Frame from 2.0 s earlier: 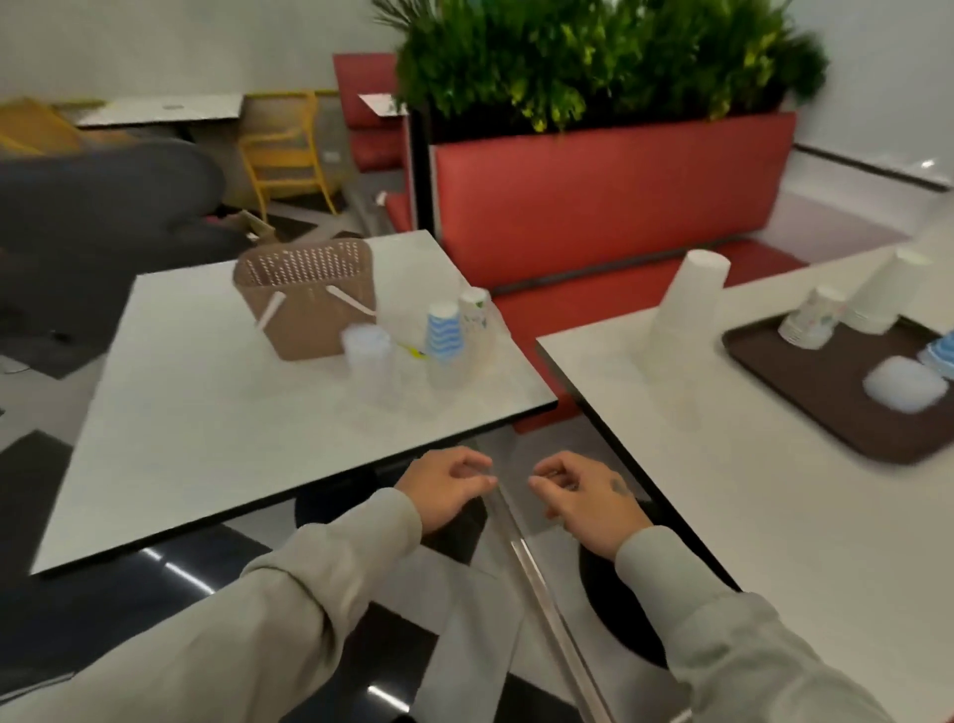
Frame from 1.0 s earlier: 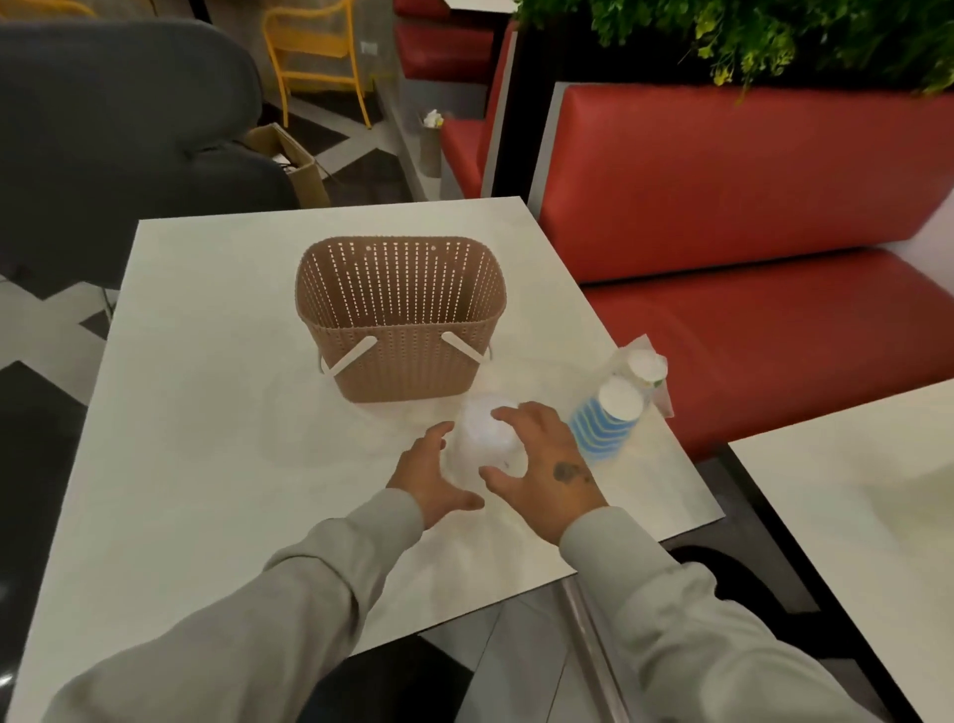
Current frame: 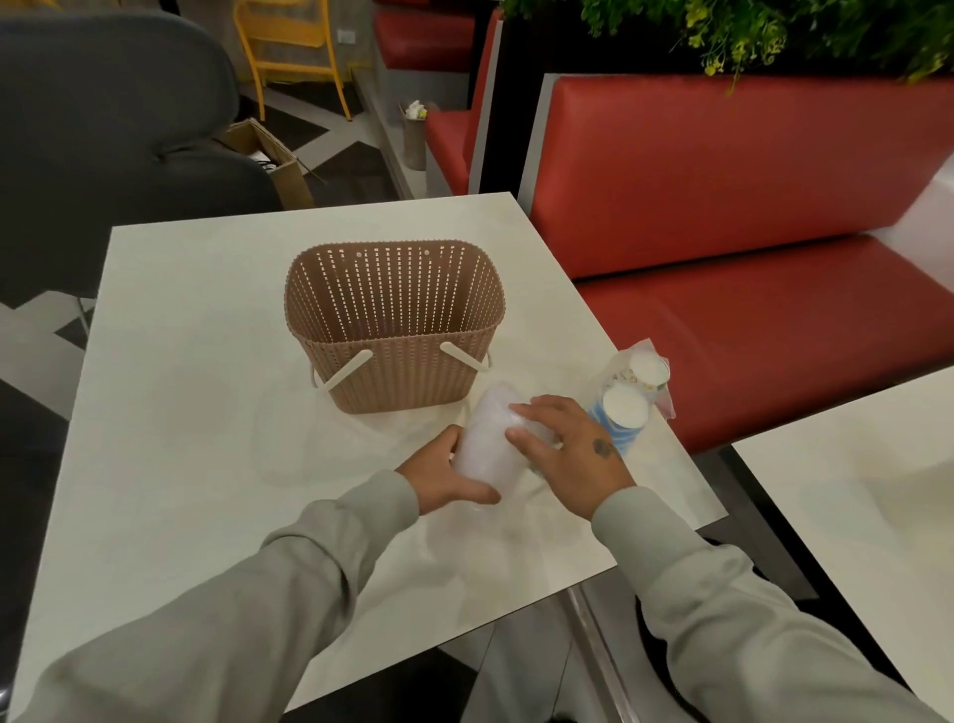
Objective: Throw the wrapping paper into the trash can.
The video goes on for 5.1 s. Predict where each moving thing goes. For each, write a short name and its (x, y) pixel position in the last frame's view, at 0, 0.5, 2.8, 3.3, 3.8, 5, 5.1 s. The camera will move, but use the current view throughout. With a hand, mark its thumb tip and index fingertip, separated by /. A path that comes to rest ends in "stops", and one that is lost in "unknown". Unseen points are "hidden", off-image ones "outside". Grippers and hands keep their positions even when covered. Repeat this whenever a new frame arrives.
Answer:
stack of translucent plastic cups: (493, 443) (505, 462) (485, 458) (475, 460) (476, 478) (492, 489) (493, 485)
clear plastic wrapper with yellow label: (490, 461) (498, 500) (482, 509) (469, 517) (466, 520) (485, 519) (485, 518)
left hand: (501, 497)/(482, 446) (509, 447)/(515, 449) (492, 417)/(518, 454) unknown
right hand: (510, 431)/(507, 407) (535, 407)/(537, 393) (546, 415)/(569, 368) (479, 533)/(526, 386) (477, 544)/(501, 400) (472, 556)/(523, 406) (477, 550)/(525, 402)

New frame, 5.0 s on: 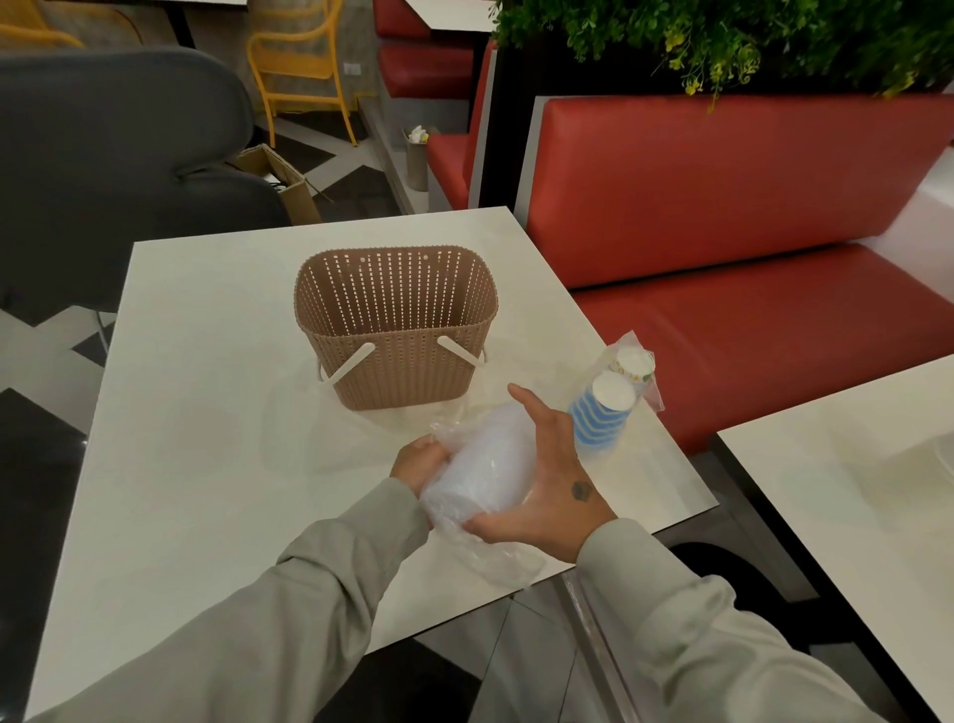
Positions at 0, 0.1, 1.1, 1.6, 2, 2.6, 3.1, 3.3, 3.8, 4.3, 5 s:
stack of translucent plastic cups: (486, 470) (487, 466) (497, 441) (506, 433) (500, 437) (499, 444) (503, 447) (506, 452) (531, 436) (572, 439) (823, 631)
clear plastic wrapper with yellow label: (480, 499) (479, 499) (470, 460) (477, 457) (475, 462) (476, 438) (484, 469) (492, 477) (434, 449) (460, 470) (633, 702)
left hand: (458, 459)/(464, 460) (462, 454)/(458, 462) (468, 420)/(466, 408) (463, 437)/(466, 416) (479, 442)/(477, 405) (476, 406)/(490, 406) (474, 421)/(487, 413) (475, 418)/(487, 416) (434, 446)/(433, 422) (499, 446)/(487, 446) (811, 647)/(733, 631)
right hand: (465, 523)/(511, 384) (469, 518)/(512, 382) (480, 469)/(520, 387) (500, 459)/(533, 386) (498, 455)/(513, 403) (481, 477)/(512, 407) (501, 449)/(513, 410) (503, 446)/(513, 413) (538, 436)/(529, 408) (578, 442)/(567, 410) (763, 685)/(875, 539)

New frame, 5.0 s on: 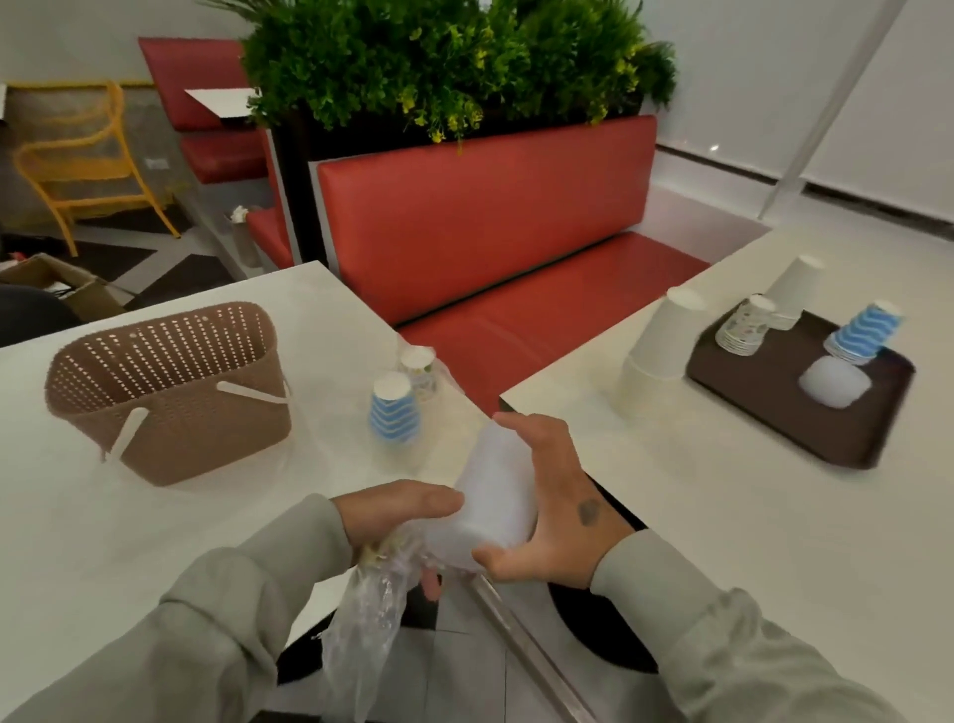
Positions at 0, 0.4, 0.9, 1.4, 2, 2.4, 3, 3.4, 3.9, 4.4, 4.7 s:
stack of translucent plastic cups: (489, 495) (662, 576) (754, 569) (743, 481) (736, 441) (720, 440) (710, 423) (726, 411) (729, 424) stops
clear plastic wrapper with yellow label: (373, 611) (603, 720) (710, 687) (693, 582) (704, 520) (688, 521) (677, 502) (664, 486) (721, 534) outside outside
left hand: (470, 506)/(474, 532) (710, 672)/(680, 611) (778, 654)/(746, 566) (765, 554)/(730, 477) (753, 492)/(733, 437) (729, 485)/(687, 438) (707, 459)/(678, 430) (697, 446)/(664, 408) (752, 452)/(707, 436) (818, 610)/(823, 689) (794, 673)/outside
right hand: (478, 557)/(496, 416) (682, 683)/(660, 521) (802, 650)/(823, 518) (774, 501)/(791, 464) (743, 442)/(775, 414) (725, 441)/(760, 410) (711, 425)/(740, 392) (715, 426)/(748, 373) (811, 501)/(808, 456) outside outside

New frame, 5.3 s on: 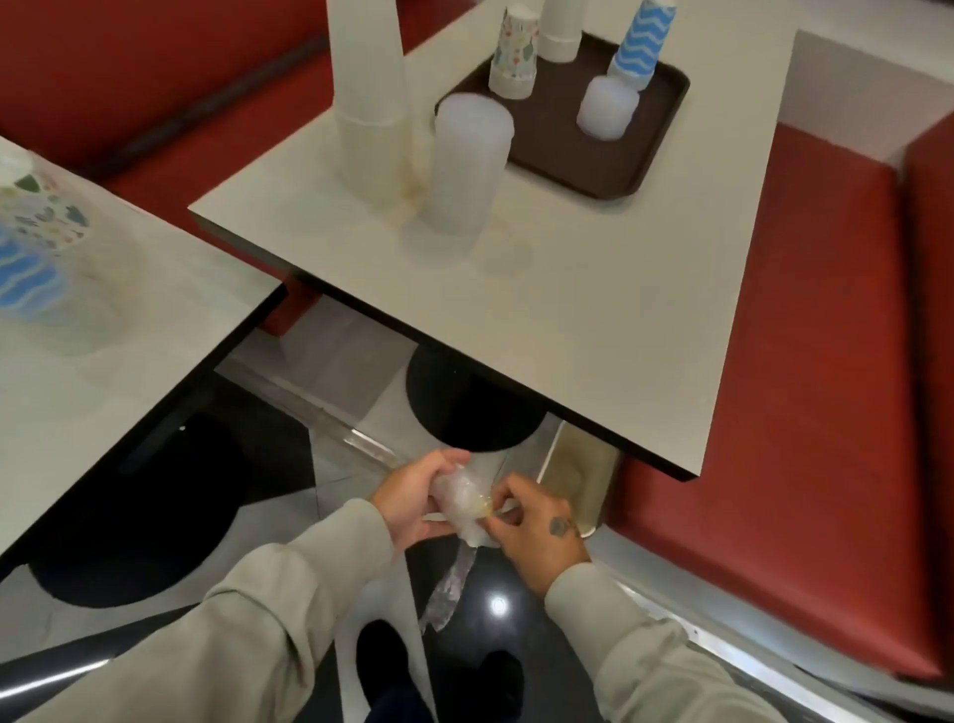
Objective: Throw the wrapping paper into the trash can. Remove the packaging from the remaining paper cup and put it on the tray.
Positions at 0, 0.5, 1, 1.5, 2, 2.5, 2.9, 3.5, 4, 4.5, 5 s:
clear plastic wrapper with yellow label: (461, 514) (541, 513) (572, 489) hidden hidden hidden hidden hidden hidden hidden hidden
stack of blue wave-patterned paper cups: (30, 283) (30, 283) (30, 283) (30, 283) (30, 283) (30, 283) (30, 283) (30, 283) (14, 279) outside outside
plain clear plastic sleeve: hidden hidden hidden hidden hidden hidden hidden (14, 289) (10, 284) outside outside
left hand: (452, 465)/(472, 460) (505, 495)/(509, 474) (514, 485)/(516, 467) (477, 488)/(480, 473) (427, 480)/(424, 453) (132, 441)/(128, 404) outside (46, 334)/outside (71, 322)/(33, 283) outside outside
right hand: (481, 516)/(494, 513) (562, 523)/(570, 518) (584, 490)/(588, 486) (558, 488)/(563, 481) (469, 501)/(466, 478) (237, 419)/(235, 371) (71, 352)/(73, 312) outside outside outside outside

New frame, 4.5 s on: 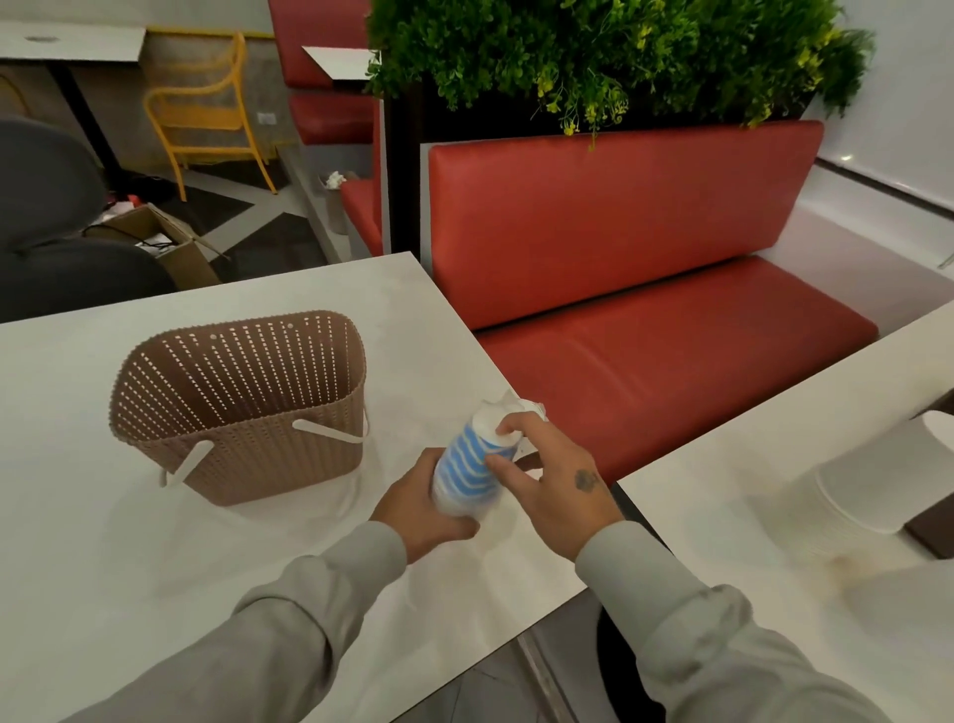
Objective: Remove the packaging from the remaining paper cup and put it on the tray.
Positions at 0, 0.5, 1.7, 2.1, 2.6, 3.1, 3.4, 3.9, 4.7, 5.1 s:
stack of blue wave-patterned paper cups: (474, 465) (481, 465) (487, 411) (470, 400) (476, 402) (453, 397) (454, 390) (469, 397) (470, 418) (468, 410)
plain clear plastic sleeve: (477, 468) (488, 469) (500, 423) (494, 401) (496, 395) (518, 412) (505, 405) (528, 410) (542, 407) (538, 408)
left hand: (475, 526)/(460, 465) (498, 528)/(483, 455) (504, 430)/(500, 410) (486, 388)/(508, 399) (505, 398)/(504, 392) (482, 393)/(473, 384) (479, 376)/(467, 374) (493, 387)/(500, 388) (474, 384)/(492, 397) (488, 381)/(492, 399)
right hand: (489, 458)/(495, 434) (505, 408)/(500, 396) (519, 458)/(540, 458) (509, 461)/(538, 481) (529, 458)/(520, 462) (605, 435)/(618, 417) (569, 440)/(560, 450) (521, 446)/(527, 445) (638, 429)/(639, 415) (534, 472)/(520, 430)

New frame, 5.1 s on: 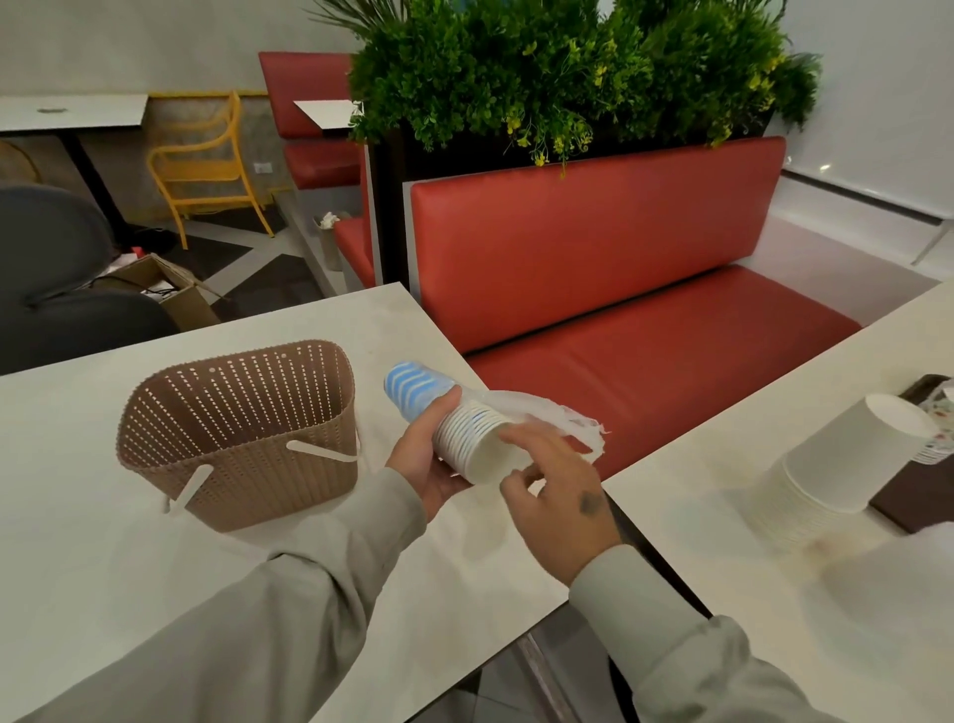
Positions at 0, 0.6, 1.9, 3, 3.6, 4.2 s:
stack of blue wave-patterned paper cups: (450, 422) (443, 422) (438, 413) (462, 436) (487, 425) (510, 437)
plain clear plastic sleeve: (516, 416) (506, 432) (491, 418) (485, 395) (511, 354) (520, 345)
left hand: (465, 391)/(473, 411) (459, 390)/(468, 403) (464, 411)/(433, 381) (428, 323)/(405, 375) (459, 306)/(466, 335) (464, 364)/(476, 367)
right hand: (509, 471)/(495, 434) (478, 528)/(449, 485) (475, 497)/(494, 462) (439, 520)/(471, 475) (469, 501)/(491, 437) (490, 511)/(521, 447)

